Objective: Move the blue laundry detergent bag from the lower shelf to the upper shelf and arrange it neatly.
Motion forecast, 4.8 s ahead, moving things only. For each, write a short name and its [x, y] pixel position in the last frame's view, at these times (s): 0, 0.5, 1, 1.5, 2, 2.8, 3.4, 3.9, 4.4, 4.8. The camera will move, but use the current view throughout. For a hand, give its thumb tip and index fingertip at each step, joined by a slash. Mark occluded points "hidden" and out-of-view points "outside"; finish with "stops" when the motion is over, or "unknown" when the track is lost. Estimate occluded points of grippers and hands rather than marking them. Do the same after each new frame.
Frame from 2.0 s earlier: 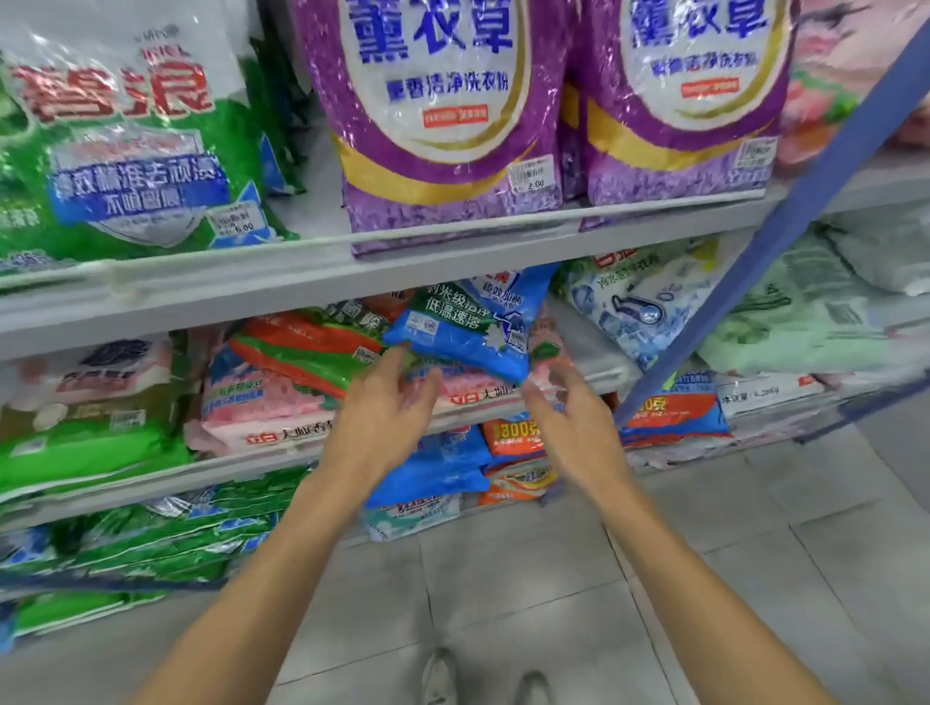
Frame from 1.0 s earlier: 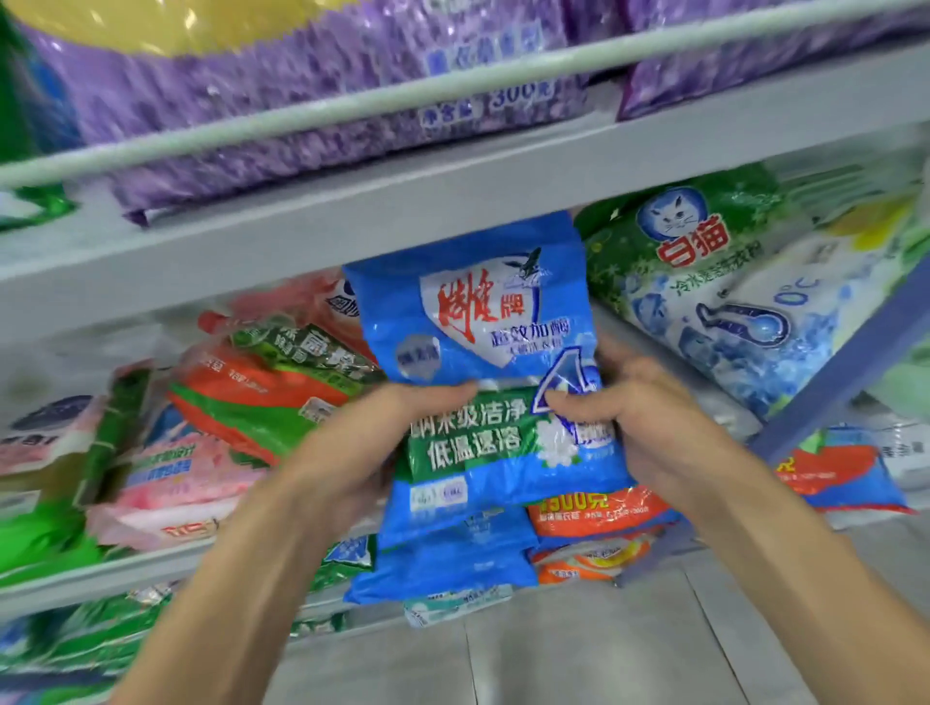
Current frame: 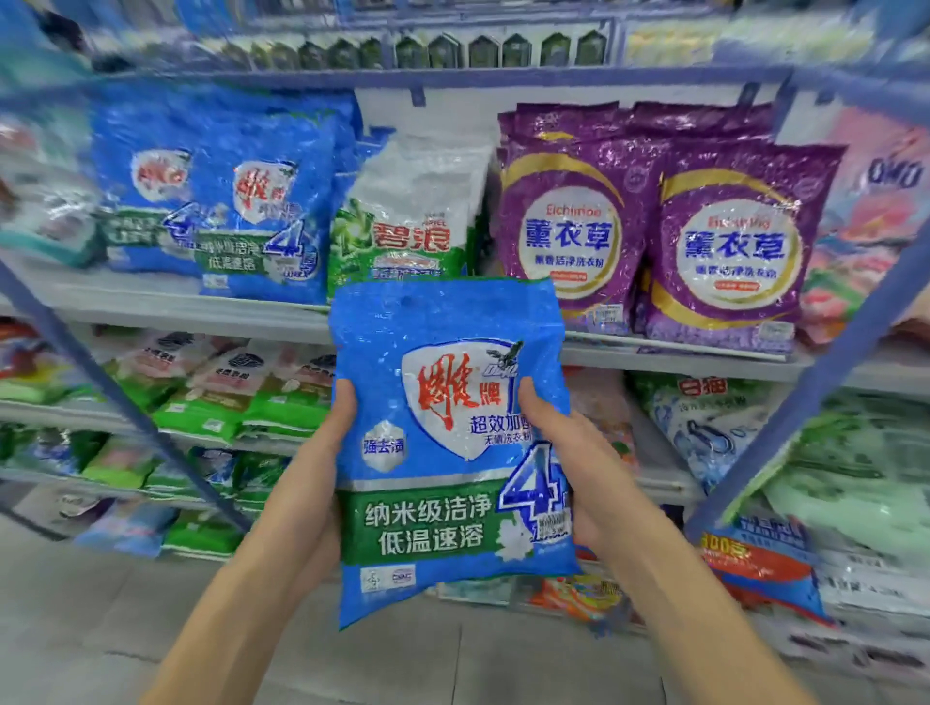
blue Diao detergent bag: [452, 443] [221, 389] [100, 307] [83, 196] [124, 206] [121, 203] [139, 203] stops
left hand: [356, 383]/[418, 400] [94, 337]/[168, 340] outside/[53, 267] outside/[27, 159] [59, 167]/[69, 167] [109, 283]/[100, 226] [132, 276]/[109, 221] [58, 300]/[65, 266] outside outside
right hand: [508, 384]/[490, 391] [297, 324]/[279, 346] [141, 250]/[147, 264] [59, 120]/[123, 162] [148, 155]/[176, 180] [117, 273]/[162, 233] [149, 264]/[177, 235] [84, 288]/[142, 260] outside outside

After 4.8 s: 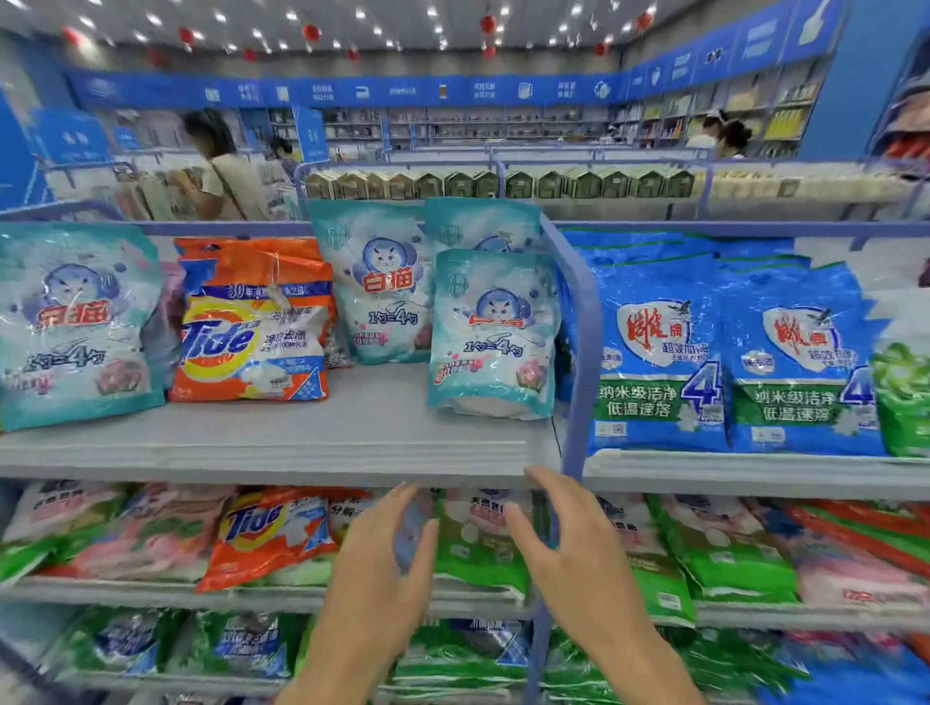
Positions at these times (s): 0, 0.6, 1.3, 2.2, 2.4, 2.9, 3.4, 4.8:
teal White Cat detergent pouch: [494, 334] [494, 334] [456, 333] [483, 302] [485, 304] [491, 300] [483, 303] [483, 303]
left hand: [439, 520]/[416, 469] [436, 359]/[408, 336] [427, 300]/[432, 310] [453, 280]/[451, 281] [469, 379]/[456, 337] [465, 378]/[450, 351] [387, 384]/[381, 364] outside
right hand: [507, 499]/[524, 455] [488, 371]/[534, 355] [474, 383]/[499, 350] [532, 302]/[529, 304] [468, 362]/[537, 344] [473, 369]/[545, 337] [451, 403]/[484, 382] [34, 446]/[78, 413]

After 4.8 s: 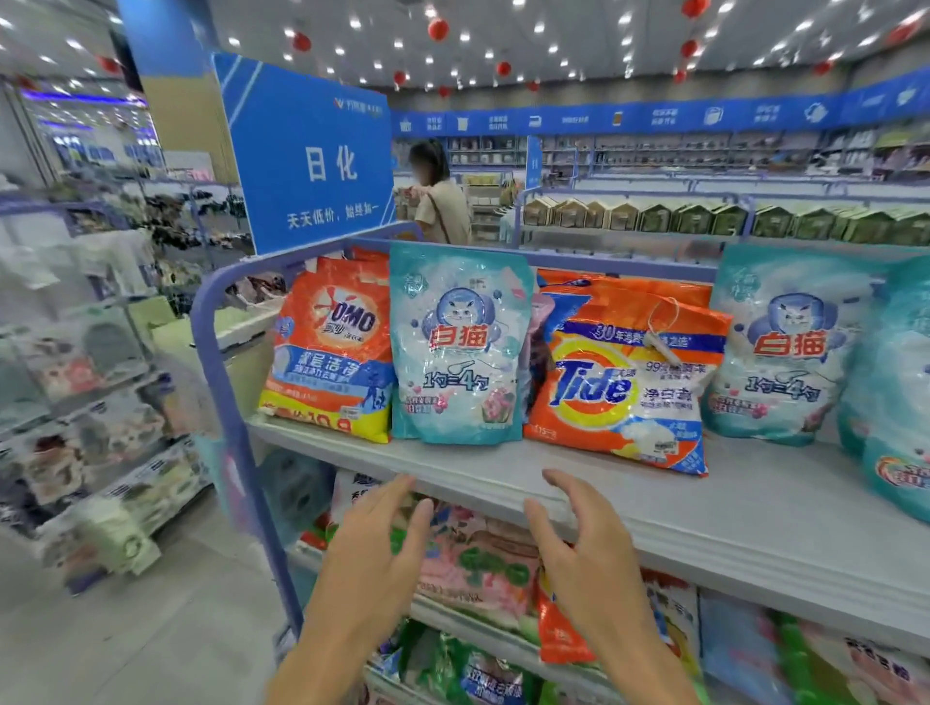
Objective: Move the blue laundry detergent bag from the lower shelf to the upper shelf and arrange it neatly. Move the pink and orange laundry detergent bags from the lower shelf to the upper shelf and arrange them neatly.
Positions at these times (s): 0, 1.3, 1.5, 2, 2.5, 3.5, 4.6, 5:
teal White Cat detergent pouch: [459, 345] [538, 363] [667, 362] [800, 369] [798, 363] [787, 351] stops
pink and blue OMO detergent bag: [538, 337] [538, 337] [538, 337] [538, 337] [538, 337] [538, 337] [485, 359] [515, 370]
left hand: [430, 501]/[415, 469] [487, 339]/[500, 339] [610, 336]/[620, 338] [752, 344]/[759, 341] [760, 379]/[732, 359] [523, 507]/[524, 458] [453, 372]/[426, 345] [473, 354]/[480, 361]
right hand: [528, 497]/[541, 461] [566, 406]/[575, 399] [700, 416]/[710, 395] [827, 406]/[842, 382] [845, 425]/[859, 414] [611, 489]/[608, 474] [498, 368]/[498, 370] [537, 374]/[538, 369]

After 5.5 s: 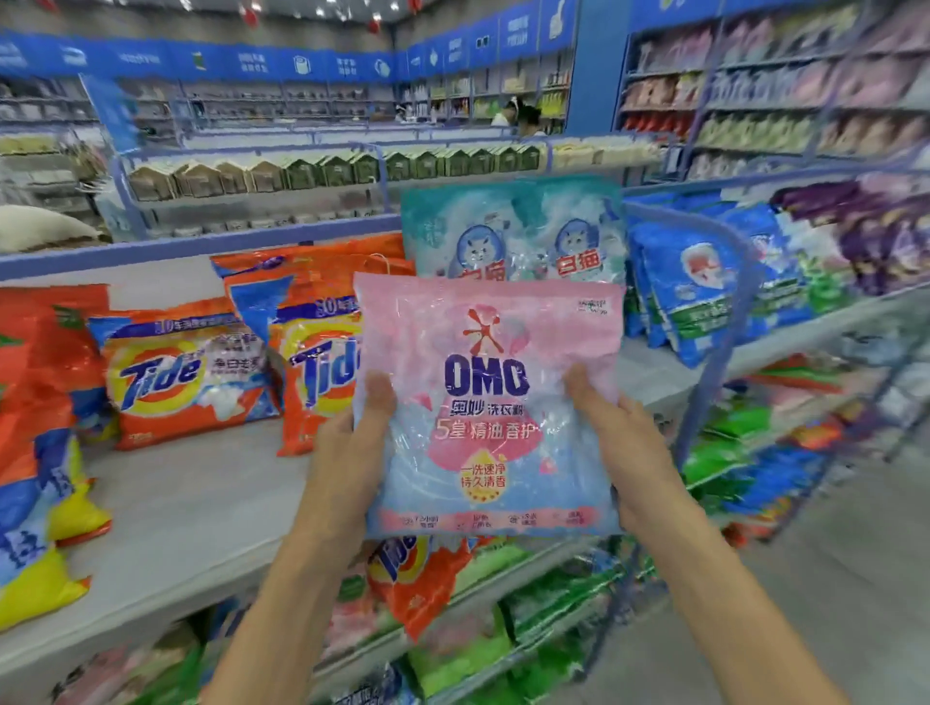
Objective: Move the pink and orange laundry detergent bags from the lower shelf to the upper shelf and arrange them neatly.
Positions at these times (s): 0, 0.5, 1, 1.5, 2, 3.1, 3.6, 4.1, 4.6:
pink and blue OMO detergent bag: [491, 407] outside outside outside outside outside outside outside outside
left hand: [384, 369]/[418, 402] [870, 390]/[855, 451] outside outside outside outside outside outside outside
right hand: [569, 368]/[554, 390] outside outside outside outside outside outside outside outside

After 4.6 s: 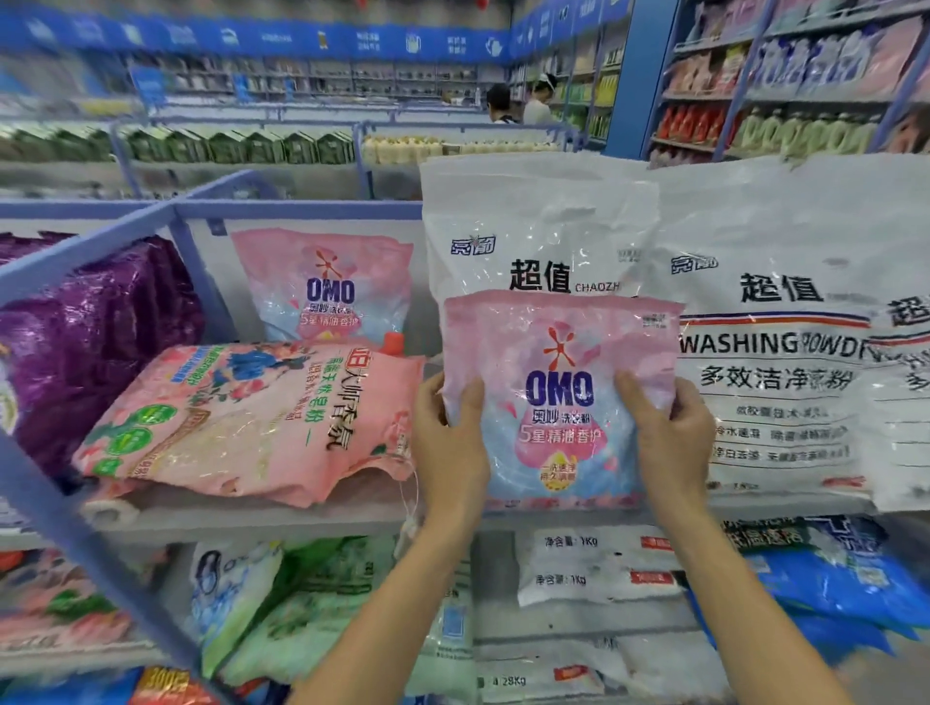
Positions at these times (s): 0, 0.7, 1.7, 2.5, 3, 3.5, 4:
pink floral Liby soap powder pouch: [262, 422] [278, 424] [285, 395] [267, 422] [232, 540] outside outside
left hand: [479, 379]/[469, 373] [274, 391]/[247, 360] [246, 321]/[231, 343] [184, 434]/[199, 399] [133, 481]/[155, 471] outside outside
right hand: [618, 372]/[632, 380] [309, 499]/[306, 518] [328, 389]/[303, 389] [344, 276]/[347, 275] [286, 479]/[270, 459] outside/[220, 667] outside

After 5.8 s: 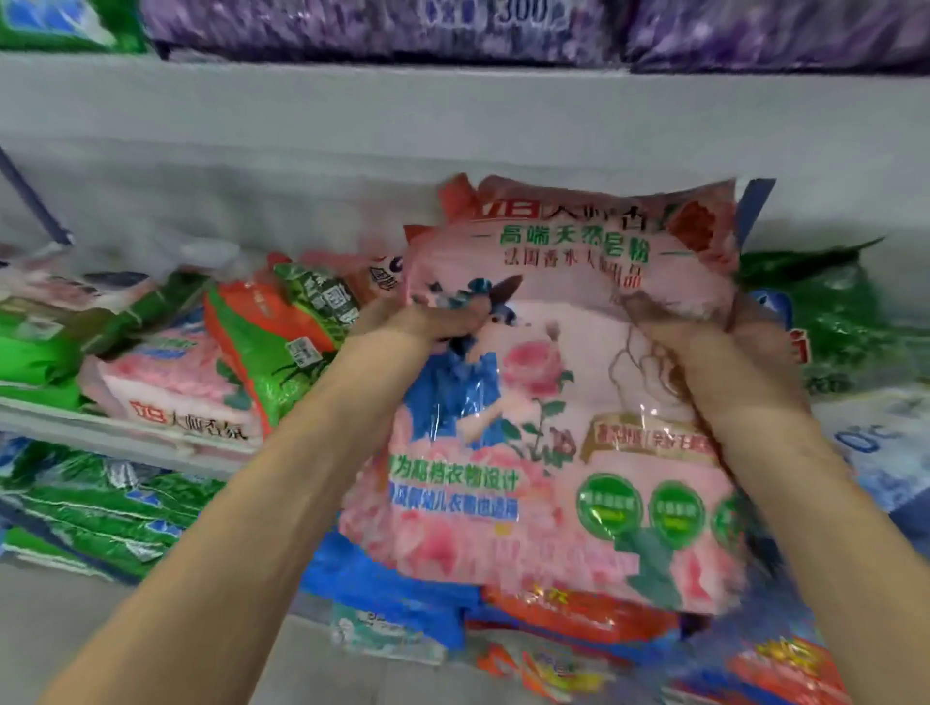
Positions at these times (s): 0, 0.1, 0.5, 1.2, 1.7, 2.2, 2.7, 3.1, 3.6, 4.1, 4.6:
pink floral Liby soap powder pouch: [559, 392] [547, 362] [547, 351] [531, 348] [566, 384] stops
left hand: [470, 313]/[455, 321] [492, 283]/[475, 278] [474, 325]/[464, 358] [440, 350]/[426, 379] [617, 675]/[553, 479] unknown
right hand: [627, 298]/[651, 293] [606, 280]/[626, 301] [630, 319]/[629, 351] [607, 405]/[641, 367] [692, 613]/[711, 501] unknown

